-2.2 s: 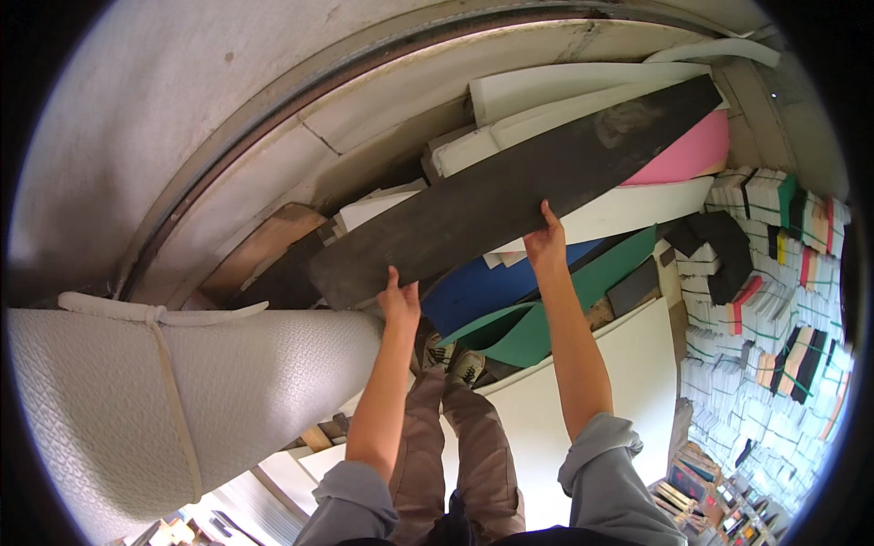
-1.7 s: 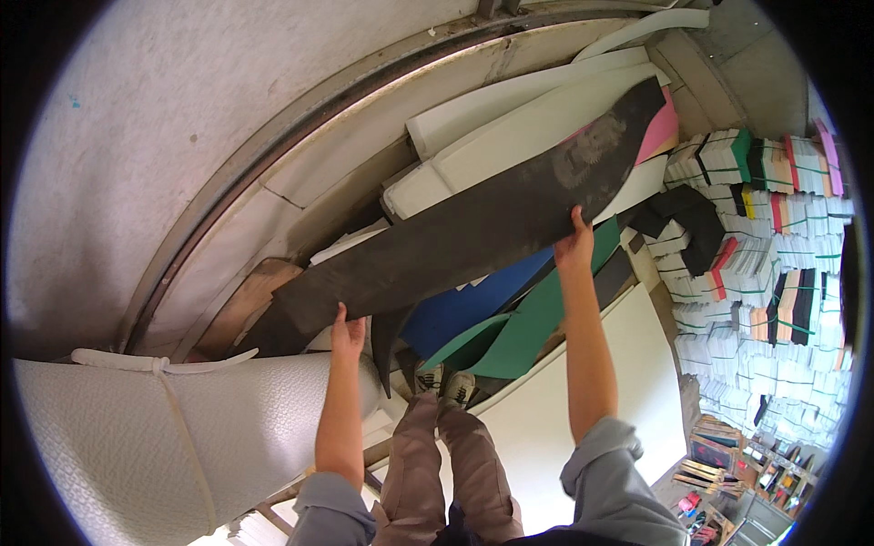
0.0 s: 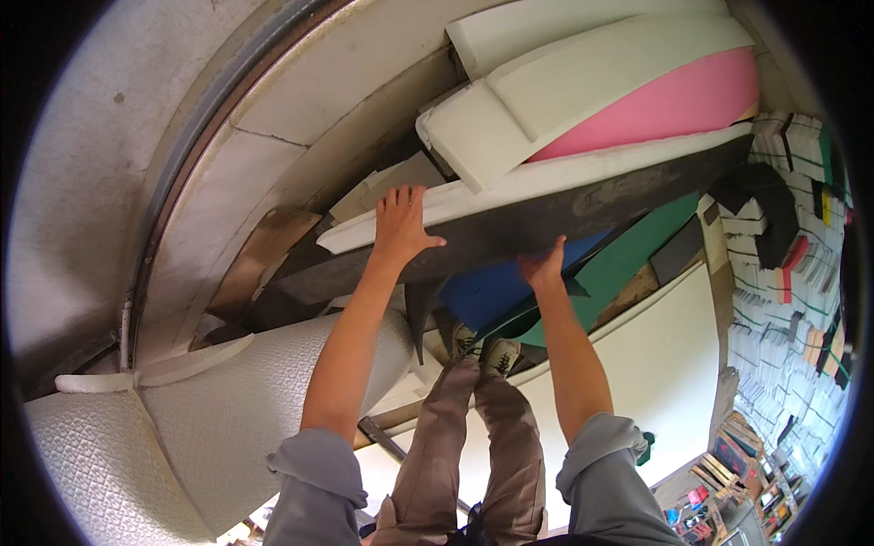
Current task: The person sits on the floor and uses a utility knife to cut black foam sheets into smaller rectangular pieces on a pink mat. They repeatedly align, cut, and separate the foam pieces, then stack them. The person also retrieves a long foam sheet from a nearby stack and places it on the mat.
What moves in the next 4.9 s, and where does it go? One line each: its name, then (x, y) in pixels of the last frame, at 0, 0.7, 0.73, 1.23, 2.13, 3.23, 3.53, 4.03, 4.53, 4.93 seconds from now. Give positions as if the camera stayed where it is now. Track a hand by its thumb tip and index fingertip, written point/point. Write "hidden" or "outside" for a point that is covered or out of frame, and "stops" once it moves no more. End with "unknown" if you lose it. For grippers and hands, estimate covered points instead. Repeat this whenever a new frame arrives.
long black foam strip: (498, 235) (554, 304) (557, 304) (575, 339) (504, 414) outside outside (247, 527) (214, 515) (204, 534)
long white foam strip: (526, 182) (573, 259) (576, 261) (620, 261) (549, 308) outside outside outside (194, 540) outside
left hand: (441, 244)/(420, 190) (499, 316)/(482, 276) (504, 319)/(487, 280) (546, 374)/(525, 326) (524, 440)/(459, 400) outside outside (251, 538)/(252, 517) (227, 523)/(231, 498) (215, 539)/(217, 517)
right hand: (560, 236)/(542, 244) (609, 305)/(597, 294) (614, 308)/(602, 296) (649, 312)/(631, 296) (641, 318)/(629, 322) (395, 501)/(374, 470) (360, 538)/(329, 516) outside/(278, 528) (221, 533)/(200, 514) (202, 545)/(186, 530)

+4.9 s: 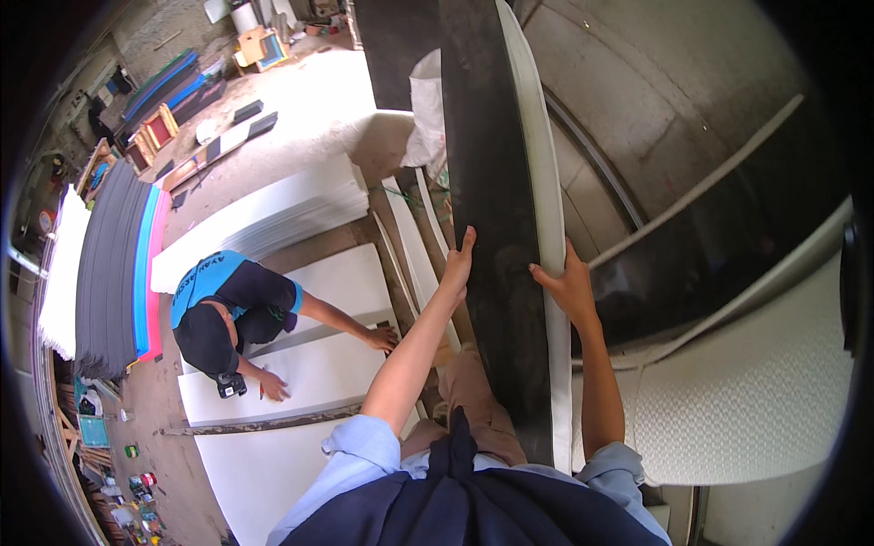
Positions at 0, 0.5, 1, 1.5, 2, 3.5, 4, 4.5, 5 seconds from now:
long black foam strip: (503, 232) (433, 153) (400, 122) (352, 69) (322, 55) (270, 62) (218, 95) (200, 139) (214, 168)
long white foam strip: (550, 232) (463, 152) (429, 118) (380, 58) (345, 45) (286, 54) (231, 87) (209, 131) (223, 158)
left hand: (469, 226)/(483, 243) (416, 154)/(430, 168) (377, 111)/(393, 126) (326, 65)/(341, 77) (307, 54)/(315, 65) (261, 57)/(270, 65) (218, 82)/(221, 91) (201, 120)/(205, 127) (200, 153)/(204, 161)
right hand: (534, 264)/(553, 237) (458, 162)/(471, 146) (409, 101)/(418, 94) (348, 50)/(357, 42) (325, 35)/(330, 30) (275, 43)/(276, 40) (230, 70)/(230, 68) (212, 110)/(212, 108) (208, 141)/(209, 140)

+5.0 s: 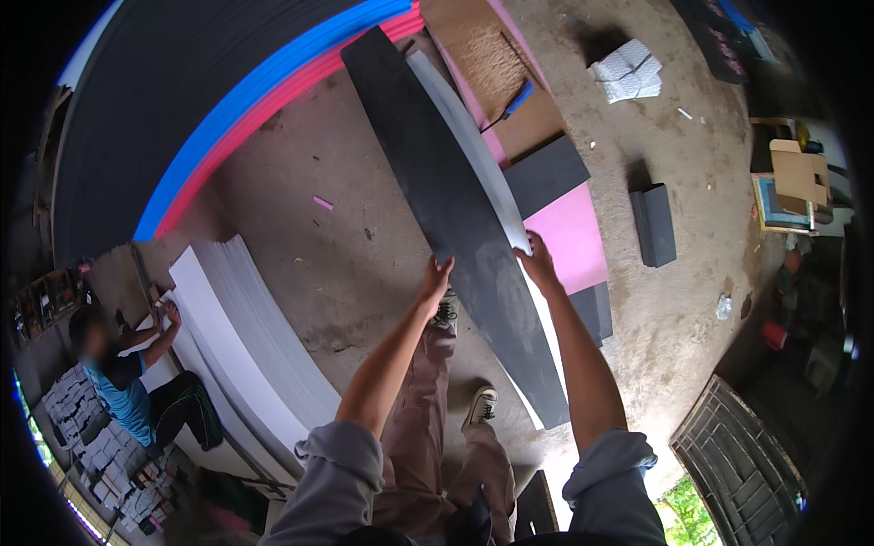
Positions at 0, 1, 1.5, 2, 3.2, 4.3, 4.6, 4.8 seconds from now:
long black foam strip: (462, 225) (471, 257) stops
long white foam strip: (505, 218) (486, 231) stops
left hand: (452, 254)/(440, 253) (585, 438)/(584, 407) (664, 420)/(666, 413) (755, 368)/(755, 364) (763, 237)/(756, 232) (677, 156)/(666, 147) (684, 175)/(671, 168) (686, 176)/(674, 170)
right hand: (514, 248)/(525, 230) (635, 454)/(635, 443) (663, 468)/(665, 460) (750, 415)/(752, 409) (790, 205)/(786, 203) outside outside outside

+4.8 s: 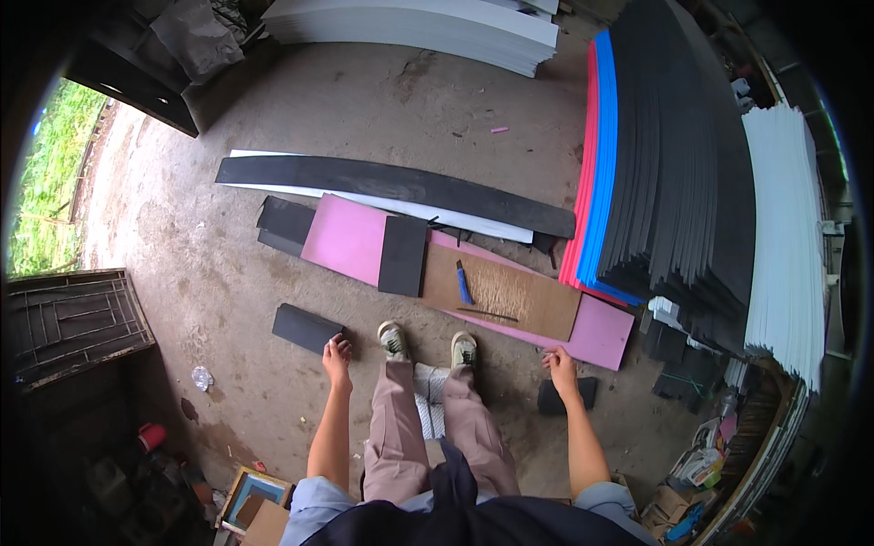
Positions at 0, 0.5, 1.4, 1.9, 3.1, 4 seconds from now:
long black foam strip: (389, 183) (389, 183) (408, 182) (435, 219) (498, 272) (518, 284)
left hand: (331, 341)/(340, 337) (412, 236)/(410, 232) (416, 229)/(409, 229) (362, 225)/(361, 217) (481, 280)/(470, 274) (499, 291)/(486, 288)
right hand: (552, 356)/(547, 353) (486, 243)/(488, 238) (444, 199)/(449, 198) (461, 247)/(467, 248) (551, 304)/(561, 308) (555, 301)/(563, 301)

